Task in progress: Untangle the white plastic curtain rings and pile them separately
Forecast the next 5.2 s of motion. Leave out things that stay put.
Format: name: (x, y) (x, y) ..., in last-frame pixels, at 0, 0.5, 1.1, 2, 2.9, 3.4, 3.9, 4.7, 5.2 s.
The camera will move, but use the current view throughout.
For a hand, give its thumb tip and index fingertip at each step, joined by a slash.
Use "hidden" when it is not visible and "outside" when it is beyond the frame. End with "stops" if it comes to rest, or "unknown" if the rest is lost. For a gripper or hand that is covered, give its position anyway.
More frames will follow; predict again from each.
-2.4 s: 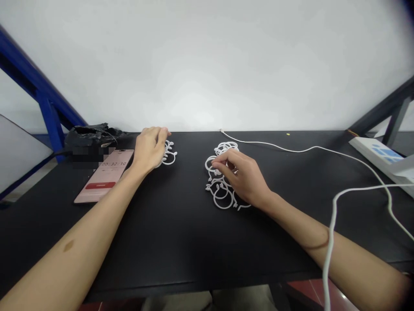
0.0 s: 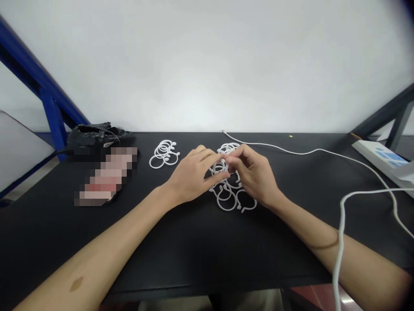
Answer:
white plastic curtain ring: (221, 165) (177, 146) (176, 152) hidden hidden hidden hidden hidden hidden
white plastic curtain ring: hidden hidden hidden (215, 166) (214, 164) (212, 166) (214, 167) (167, 154) hidden
left hand: (231, 175)/(227, 159) (181, 149)/(179, 142) (180, 154)/(178, 149) (178, 159)/(174, 144) (182, 151)/(179, 146) (216, 179)/(215, 161) (227, 180)/(218, 162) (171, 166)/(174, 150) (182, 161)/(193, 147)
right hand: (227, 156)/(231, 164) (221, 163)/(219, 159) (219, 167)/(217, 159) (215, 175)/(215, 169) (217, 169)/(216, 169) (222, 166)/(215, 163) (222, 160)/(224, 165) (220, 168)/(221, 160) (224, 167)/(223, 169)

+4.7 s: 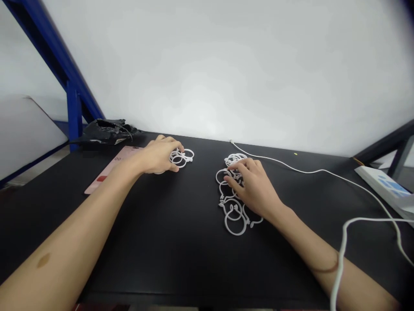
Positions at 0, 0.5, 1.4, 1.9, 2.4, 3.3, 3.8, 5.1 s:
white plastic curtain ring: hidden (235, 174) (230, 166) (228, 170) (199, 165) hidden hidden hidden
white plastic curtain ring: hidden hidden (223, 190) (223, 190) (223, 190) (222, 188) (217, 181) (208, 193)
white plastic curtain ring: hidden hidden hidden hidden hidden hidden (228, 191) (214, 184)
left hand: (180, 170)/(184, 154) (192, 165)/(203, 154) (227, 168)/(227, 173) (233, 178)/(235, 161) (207, 170)/(207, 157) (186, 169)/(182, 152) (217, 177)/(216, 177) (213, 182)/(213, 186)
right hand: (228, 177)/(229, 169) (232, 177)/(231, 178) (234, 166)/(236, 163) (237, 169)/(237, 169) (228, 176)/(229, 164) (221, 188)/(222, 182) (223, 181)/(222, 175) (220, 189)/(221, 188)

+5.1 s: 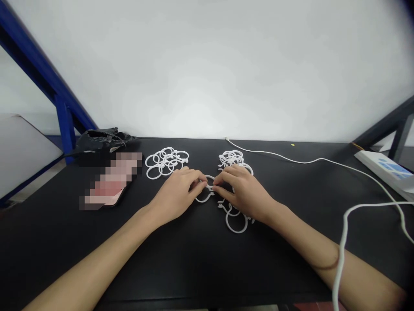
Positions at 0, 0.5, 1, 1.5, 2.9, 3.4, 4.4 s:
white plastic curtain ring: (203, 193) (197, 180) (203, 180) (167, 176) (167, 176) (167, 176) hidden
white plastic curtain ring: (208, 183) (211, 180) (221, 178) (212, 186) hidden hidden hidden
white plastic curtain ring: hidden hidden hidden hidden (215, 172) (213, 182) (167, 165)
left hand: (207, 181)/(208, 186) (198, 171)/(199, 175) (203, 169)/(204, 177) (211, 177)/(215, 182) (213, 187)/(215, 163) (218, 191)/(216, 175) (172, 168)/(171, 156)
right hand: (215, 187)/(216, 186) (217, 187)/(217, 186) (215, 187)/(214, 174) (218, 179)/(217, 182) (225, 179)/(219, 179) (218, 182)/(216, 181) (224, 179)/(224, 170)

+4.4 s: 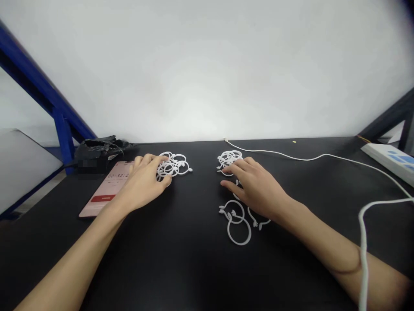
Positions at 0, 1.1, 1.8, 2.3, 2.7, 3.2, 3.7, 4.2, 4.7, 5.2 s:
white plastic curtain ring: hidden (223, 172) (209, 182) (213, 188) (170, 164) hidden hidden hidden hidden hidden
white plastic curtain ring: hidden hidden hidden hidden hidden hidden (230, 162) (213, 179) (212, 185) hidden
left hand: (169, 173)/(168, 160) (181, 176)/(191, 168) (212, 192)/(211, 174) (216, 195)/(217, 178) (175, 162)/(169, 148) (187, 171)/(175, 153) (198, 171)/(185, 144) (217, 188)/(217, 167) (217, 191)/(218, 176) (166, 165)/(165, 155)
right hand: (224, 181)/(223, 173) (228, 180)/(230, 177) (216, 186)/(214, 173) (215, 186)/(217, 186) (226, 173)/(224, 164) (229, 178)/(230, 171) (232, 168)/(229, 171) (217, 179)/(217, 171) (215, 182)/(217, 182) (219, 207)/(224, 201)

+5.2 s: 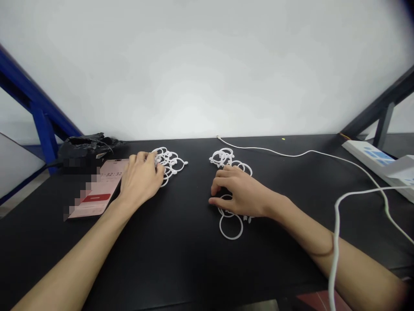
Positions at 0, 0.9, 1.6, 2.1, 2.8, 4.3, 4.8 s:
white plastic curtain ring: (226, 206) (210, 192) (205, 185) (161, 163) hidden hidden hidden
white plastic curtain ring: (231, 225) (231, 225) (231, 225) (222, 217) (217, 209) (202, 186) (158, 162)
left hand: (158, 163)/(156, 153) (216, 200)/(214, 173) (213, 194)/(211, 177) (167, 165)/(161, 153) (196, 182)/(200, 176) (207, 196)/(201, 181) (161, 158)/(160, 145)
right hand: (210, 202)/(215, 197) (207, 178)/(208, 179) (206, 178)/(212, 186) (212, 203)/(222, 201) (206, 199)/(211, 198) (209, 181)/(211, 187) (219, 170)/(221, 158)

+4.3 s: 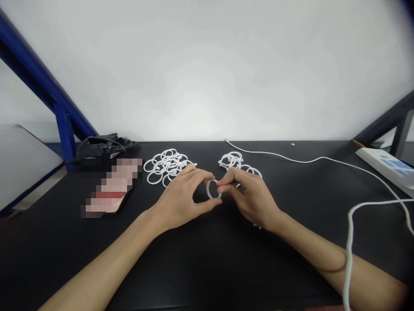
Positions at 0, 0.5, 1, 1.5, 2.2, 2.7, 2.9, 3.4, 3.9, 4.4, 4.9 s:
white plastic curtain ring: (214, 189) (170, 164) hidden hidden hidden hidden hidden hidden hidden hidden hidden
white plastic curtain ring: hidden hidden hidden (219, 182) (223, 189) (216, 187) (216, 188) (177, 165) hidden hidden hidden
white plastic curtain ring: hidden hidden hidden (210, 179) (207, 186) (207, 186) (207, 186) (209, 186) (208, 185) (211, 188) (211, 188)
left hand: (218, 199)/(212, 184) (172, 160)/(171, 147) (200, 177)/(203, 159) (208, 186)/(214, 166) (209, 194)/(214, 167) (222, 198)/(220, 179) (221, 197)/(219, 178) (182, 164)/(181, 147) (213, 194)/(213, 175) (218, 200)/(220, 178) (219, 200)/(220, 180)
right hand: (220, 185)/(223, 191) (229, 174)/(230, 162) (225, 177)/(226, 174) (216, 189)/(220, 188) (221, 182)/(225, 181) (222, 183)/(215, 182) (227, 177)/(223, 185) (218, 189)/(213, 183) (218, 187)/(213, 181) (219, 184)/(222, 189) (219, 185)/(221, 190)

